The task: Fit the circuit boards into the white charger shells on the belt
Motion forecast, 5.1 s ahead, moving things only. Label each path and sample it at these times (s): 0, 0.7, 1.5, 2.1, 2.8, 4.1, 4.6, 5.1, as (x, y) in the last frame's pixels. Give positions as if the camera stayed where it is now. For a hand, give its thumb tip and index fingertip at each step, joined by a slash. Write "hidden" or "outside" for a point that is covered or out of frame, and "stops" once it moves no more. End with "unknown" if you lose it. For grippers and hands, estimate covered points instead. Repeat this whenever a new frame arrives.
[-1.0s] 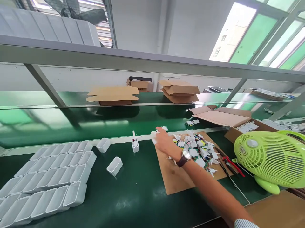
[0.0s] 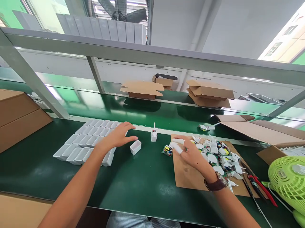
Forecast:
white charger shell: (136, 147) (143, 150) (146, 150) (147, 152) (147, 152) (150, 152) (149, 153) (148, 155)
charger circuit board with plug: (168, 150) (157, 152) (150, 144) (152, 145) (152, 144) (155, 146) (153, 146) (151, 146)
left hand: (135, 136)/(135, 129) (146, 160)/(147, 140) (147, 155)/(149, 140) (147, 155)/(151, 141) (147, 155)/(151, 141) (149, 156)/(151, 140) (153, 164)/(155, 142) (155, 161)/(147, 135)
right hand: (176, 145)/(171, 139) (163, 157)/(157, 147) (159, 156)/(157, 144) (160, 156)/(156, 144) (160, 156)/(156, 143) (162, 156)/(156, 143) unknown

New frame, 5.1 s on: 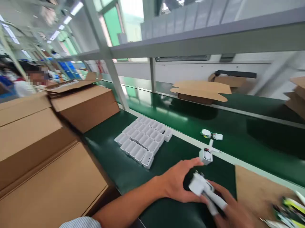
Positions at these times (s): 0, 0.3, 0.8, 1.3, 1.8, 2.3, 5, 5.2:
white charger shell: (197, 184) (197, 179) (199, 184) (206, 187) (226, 172) (228, 168) stops
charger circuit board with plug: (202, 179) (200, 178) (202, 183) (218, 176) (235, 170) (229, 165) stops
white charger shell: (168, 135) (168, 135) (168, 135) (168, 135) (168, 135) (168, 135) (194, 170) (192, 170)
left hand: (209, 204)/(202, 159) (193, 174)/(199, 171) (190, 176)/(194, 178) (206, 197)/(207, 170) (201, 170)/(198, 147) (204, 152)/(215, 142) (197, 188)/(197, 153) (195, 186)/(196, 154)
right hand: (213, 201)/(205, 187) (210, 194)/(202, 179) (209, 193)/(203, 179) (220, 187)/(207, 179) (230, 175)/(230, 169) (237, 182)/(238, 167) (223, 196)/(223, 179) (224, 194)/(225, 178)

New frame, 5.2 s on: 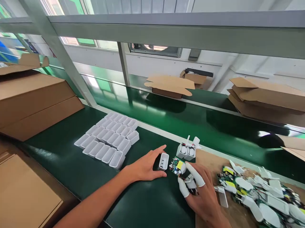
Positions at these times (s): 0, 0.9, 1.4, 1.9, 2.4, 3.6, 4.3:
white charger shell: (163, 161) (168, 167) (167, 167) (172, 171) (175, 170) (173, 175) (170, 149)
charger circuit board with plug: (178, 167) (177, 171) (177, 171) (177, 173) (176, 168) hidden (171, 147)
left hand: (165, 176)/(167, 146) (165, 170)/(174, 153) (166, 172)/(174, 154) (168, 178)/(174, 154) (173, 185)/(169, 148) (176, 189)/(174, 155) (170, 153)/(166, 136)
right hand: (186, 177)/(187, 164) (186, 183)/(181, 165) (185, 182)/(182, 163) (183, 182)/(180, 169) (180, 180)/(174, 167) (179, 173)/(172, 167) (195, 164)/(199, 153)

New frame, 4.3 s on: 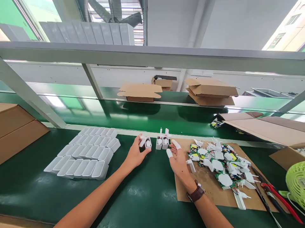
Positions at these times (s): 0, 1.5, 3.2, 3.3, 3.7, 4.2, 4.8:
white charger shell: (147, 144) (154, 141) stops
charger circuit board with plug: (148, 142) (154, 139) stops
white charger shell: (113, 145) (141, 160) (143, 166) (142, 165) (139, 162) (139, 158) (142, 158)
charger circuit board with plug: hidden (180, 162) (152, 168) (152, 168) (152, 168) (154, 171) (155, 169)
charger circuit board with plug: (216, 124) (216, 124) hidden (187, 129) (188, 154) stops
left hand: (148, 148)/(142, 134) (145, 165)/(144, 160) (138, 171)/(144, 163) (139, 171)/(144, 163) (139, 168)/(141, 165) (139, 164)/(141, 145) (144, 165)/(143, 146)
right hand: (168, 149)/(170, 140) (178, 152)/(174, 153) unknown

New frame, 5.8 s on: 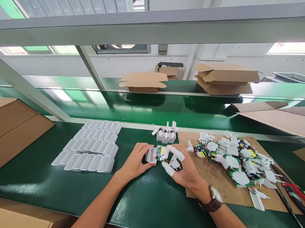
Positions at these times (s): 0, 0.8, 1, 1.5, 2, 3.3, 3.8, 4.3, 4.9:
white charger shell: (152, 155) (151, 156) (152, 157) (153, 156) (155, 159) (156, 157) (155, 153) (161, 160) (144, 139)
charger circuit board with plug: (162, 154) (159, 157) (160, 157) (160, 155) (161, 161) (158, 157) (155, 151) (150, 144) (145, 138)
left hand: (153, 162)/(154, 148) (149, 158)/(155, 146) (149, 158)/(156, 146) (150, 158)/(156, 146) (154, 162)/(159, 147) (153, 158)/(157, 151) (157, 163)/(152, 142) (163, 167)/(156, 147) (147, 144)/(140, 131)
right hand: (167, 160)/(167, 147) (167, 164)/(159, 150) (167, 164)/(160, 149) (166, 163)/(161, 148) (162, 166)/(158, 151) (162, 162)/(155, 155) (162, 160)/(157, 153) (163, 153)/(155, 155) (172, 149)/(173, 137)

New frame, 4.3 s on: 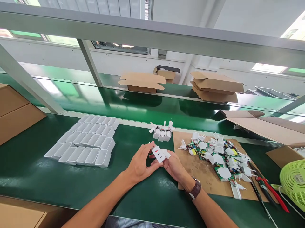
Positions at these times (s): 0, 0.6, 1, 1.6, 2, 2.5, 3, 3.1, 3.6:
white charger shell: (159, 154) (142, 136) (152, 131) (151, 133) stops
charger circuit board with plug: (147, 140) (143, 135) (153, 127) stops
charger circuit board with plug: (192, 149) (192, 149) (192, 149) (188, 143) (178, 155) (180, 152) (201, 157) (207, 154) (168, 164)
white charger shell: hidden (109, 144) (109, 144) (106, 146) (114, 160) (114, 160) (114, 160) (114, 160) (119, 156)
left hand: (160, 161)/(155, 142) (145, 140)/(138, 128) (152, 136)/(147, 122) (110, 150)/(104, 152) (133, 165)/(133, 168) unknown
right hand: (160, 148)/(152, 150) (168, 145)/(170, 135) (168, 144)/(170, 132) (192, 141)/(189, 142) (182, 145)/(181, 149) (183, 158)/(178, 146) (202, 161)/(196, 142) (207, 157)/(202, 139) (174, 163)/(168, 152)

